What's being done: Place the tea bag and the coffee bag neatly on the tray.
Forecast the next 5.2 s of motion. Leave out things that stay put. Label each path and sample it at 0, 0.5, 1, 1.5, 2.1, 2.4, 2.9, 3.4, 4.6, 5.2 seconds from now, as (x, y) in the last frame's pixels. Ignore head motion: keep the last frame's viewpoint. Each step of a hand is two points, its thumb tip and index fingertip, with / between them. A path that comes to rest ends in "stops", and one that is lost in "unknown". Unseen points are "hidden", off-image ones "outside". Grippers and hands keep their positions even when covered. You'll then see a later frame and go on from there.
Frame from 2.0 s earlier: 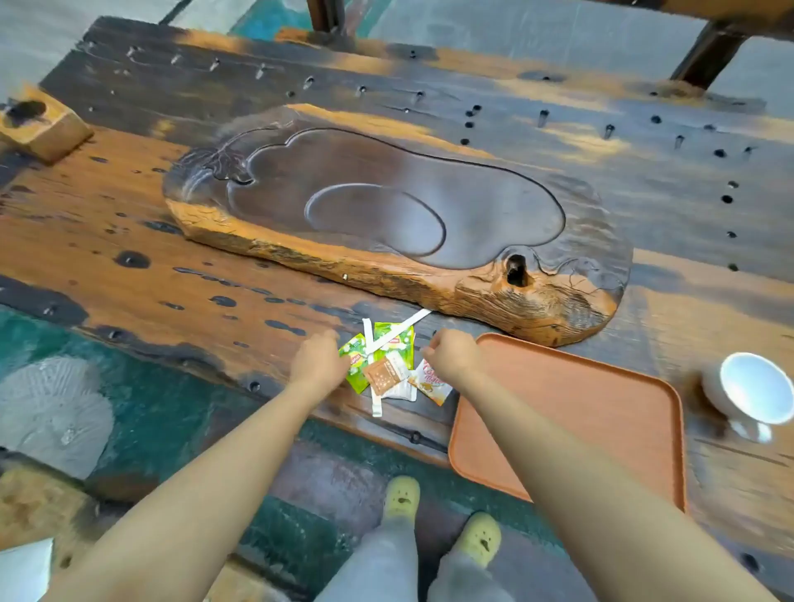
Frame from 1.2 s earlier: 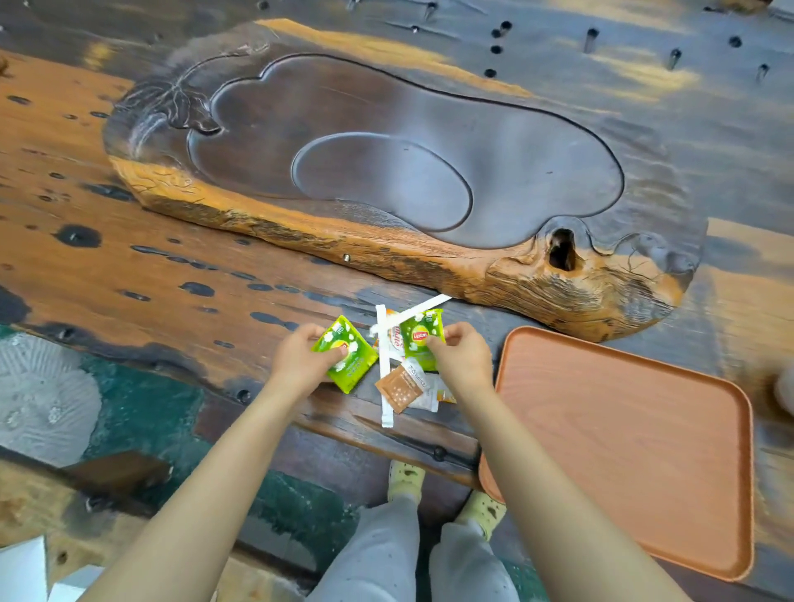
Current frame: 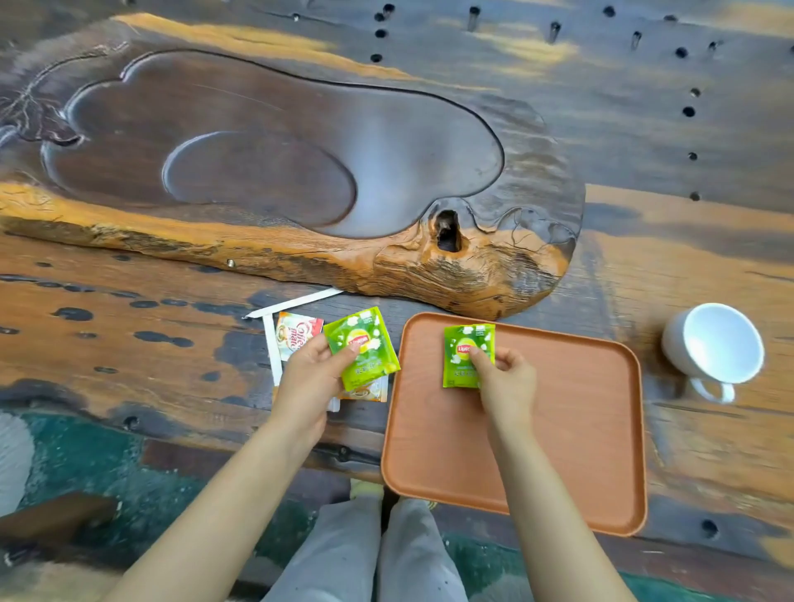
green Lipton tea bag: (362, 348) (374, 361) (431, 360) (497, 366) stops
green Lipton tea bag: (468, 355) (445, 354) (464, 342) (441, 354) stops
red and white Coffee-mate packet: (298, 335) (298, 335) (298, 335) (298, 335) (298, 335) (302, 338) (295, 338) (358, 379) (469, 415) (503, 450)
red and white Coffee-mate packet: (368, 389) (368, 389) (368, 389) (368, 389) (368, 389) (361, 376) (360, 365) (443, 425) hidden (437, 415)
left hand: (360, 345)/(364, 329) (371, 360)/(376, 343) (431, 357)/(429, 338) (442, 381)/(445, 360) (429, 356)/(434, 343) (300, 350)/(304, 313) (295, 332)/(293, 309) (365, 370)/(358, 359) (456, 414)/(458, 398) (477, 456)/(474, 444)
right hand: (468, 344)/(476, 353) (438, 381)/(436, 348) (451, 375)/(460, 357) (498, 385)/(511, 354) (474, 369)/(482, 340) (365, 393)/(376, 365) (375, 368)/(361, 346) (446, 415)/(449, 396) (478, 420)/(481, 409) (515, 438)/(531, 425)

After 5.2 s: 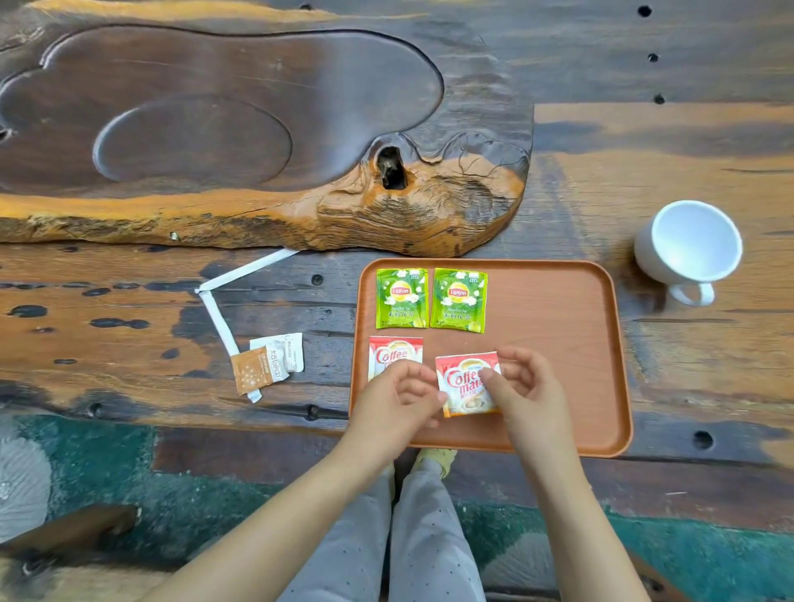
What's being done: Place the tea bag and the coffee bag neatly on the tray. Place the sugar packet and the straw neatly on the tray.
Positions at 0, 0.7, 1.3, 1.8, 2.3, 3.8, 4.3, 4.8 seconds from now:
red and white Coffee-mate packet: (469, 384) (470, 368) (452, 356) stops
brown and white sugar packet: (258, 367) (258, 367) (258, 367) (258, 367) (259, 367) (312, 352) (326, 364) (338, 368)
brown and white sugar packet: (284, 350) (284, 350) (284, 350) (284, 350) (284, 350) (396, 412) stops
left hand: (442, 393)/(437, 380) (412, 378)/(416, 360) (404, 373)/(414, 357) (402, 369)/(413, 353) (265, 380)/(260, 342) (317, 347)/(329, 325) (335, 356)/(348, 336) (343, 360)/(358, 340)
right hand: (482, 371)/(494, 352) (480, 392)/(465, 359) (446, 377)/(444, 344) (446, 374)/(445, 344) (316, 367)/(315, 345) (423, 419)/(406, 409) (406, 419)/(392, 400) (392, 426)/(394, 401)

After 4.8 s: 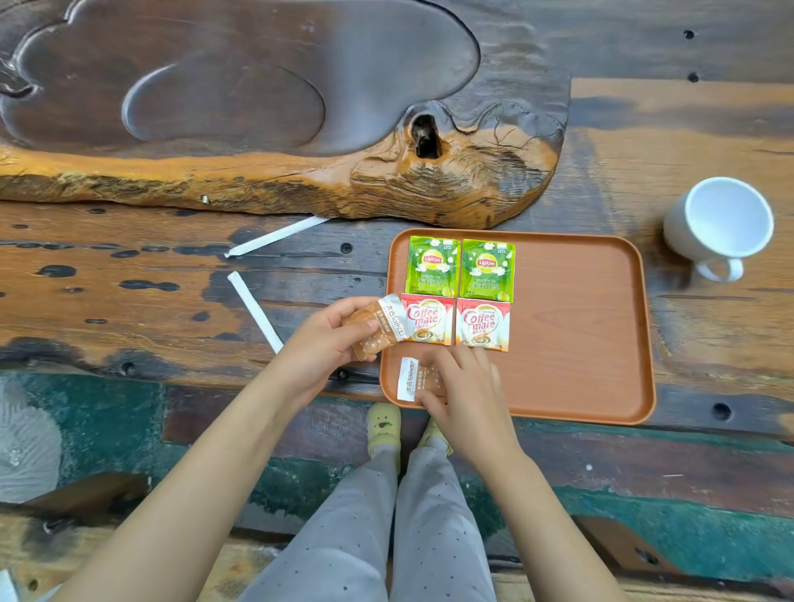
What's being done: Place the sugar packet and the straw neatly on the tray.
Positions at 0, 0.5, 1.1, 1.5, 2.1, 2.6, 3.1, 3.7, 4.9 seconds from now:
brown and white sugar packet: (381, 326) (443, 337) (493, 386) (486, 387) (499, 386) stops
white paper-wrapped straw: (277, 236) (277, 236) (277, 236) (277, 236) (277, 236) (289, 245) (282, 269) (470, 259) (558, 336)
white paper-wrapped straw: (263, 323) (263, 323) (263, 323) (263, 323) (265, 325) (240, 305) (262, 310) (433, 257) (456, 299)
left hand: (379, 322)/(394, 303) (449, 338)/(450, 337) (429, 392)/(435, 378) (429, 388)/(435, 375) (291, 324)/(262, 312) (252, 329)/(231, 315) (263, 306)/(277, 289) (460, 252)/(469, 257) (476, 290)/(483, 288)
right hand: (421, 390)/(424, 366) (451, 352)/(457, 357) (505, 376)/(497, 370) (481, 392)/(484, 377) (400, 314)/(397, 304) (290, 250)/(276, 232) (282, 265)/(281, 266) (508, 299)/(513, 305) (564, 366)/(570, 382)

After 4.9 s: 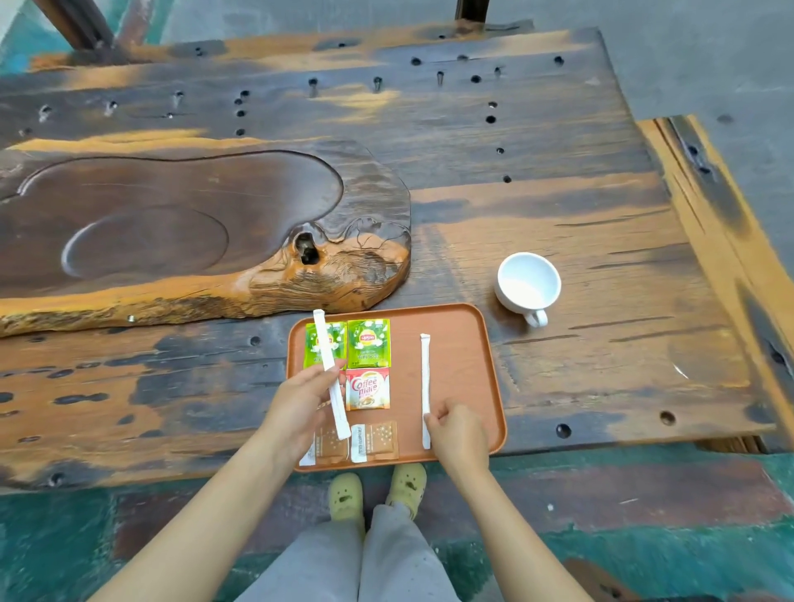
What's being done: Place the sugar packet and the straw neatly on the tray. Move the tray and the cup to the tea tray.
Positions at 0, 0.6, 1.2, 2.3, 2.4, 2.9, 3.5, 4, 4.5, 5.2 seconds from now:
white paper-wrapped straw: (426, 390) (419, 391) (310, 192) stops
white paper-wrapped straw: (331, 374) (365, 382) (431, 380) (458, 383) (459, 385) (347, 190) stops
orange-brown plastic tray: (395, 386) (395, 386) (395, 386) (395, 386) (395, 386) (391, 387) (355, 331) (304, 209) (287, 195) (291, 200)
left hand: (339, 365)/(350, 362) (372, 380)/(378, 372) (388, 369)/(383, 356) (289, 394)/(287, 385) (290, 393)/(288, 385) (286, 403)/(290, 390) (235, 351)/(236, 336) (194, 226)/(203, 216) (190, 203)/(200, 193) (188, 204)/(197, 199)
right hand: (433, 414)/(437, 427) (427, 408)/(438, 420) (434, 397)/(435, 404) (471, 403)/(474, 409) (472, 400)/(474, 407) (493, 393)/(493, 391) (466, 327)/(467, 321) (399, 203)/(398, 201) (371, 185)/(372, 188) (374, 183)/(377, 184)

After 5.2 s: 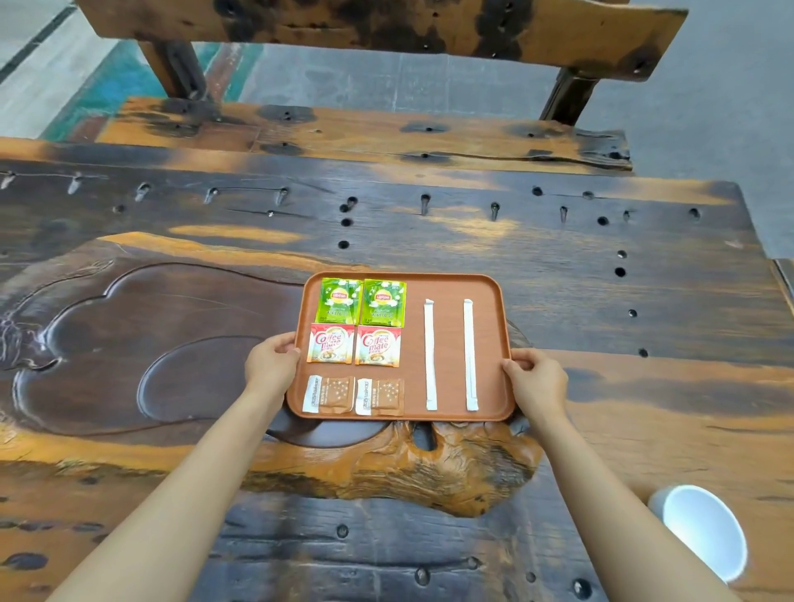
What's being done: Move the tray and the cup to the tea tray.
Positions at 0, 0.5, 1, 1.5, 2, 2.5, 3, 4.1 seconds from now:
white cup: (700, 531) (700, 531) (700, 534) (684, 525) (484, 433) (254, 352) (211, 343) (207, 347)
left hand: (291, 346)/(298, 334) (319, 430)/(306, 398) (426, 563)/(388, 515) (414, 566)/(389, 505) (300, 561)/(268, 506) (276, 577)/(255, 506) (277, 573)/(258, 505) (270, 577)/(251, 501)
right hand: (508, 356)/(508, 353) (549, 419)/(546, 404) (708, 586)/(743, 583) (691, 570)/(671, 580) (511, 469)/(506, 481) (300, 361)/(308, 381) (259, 344)/(268, 355) (326, 399)/(320, 384)

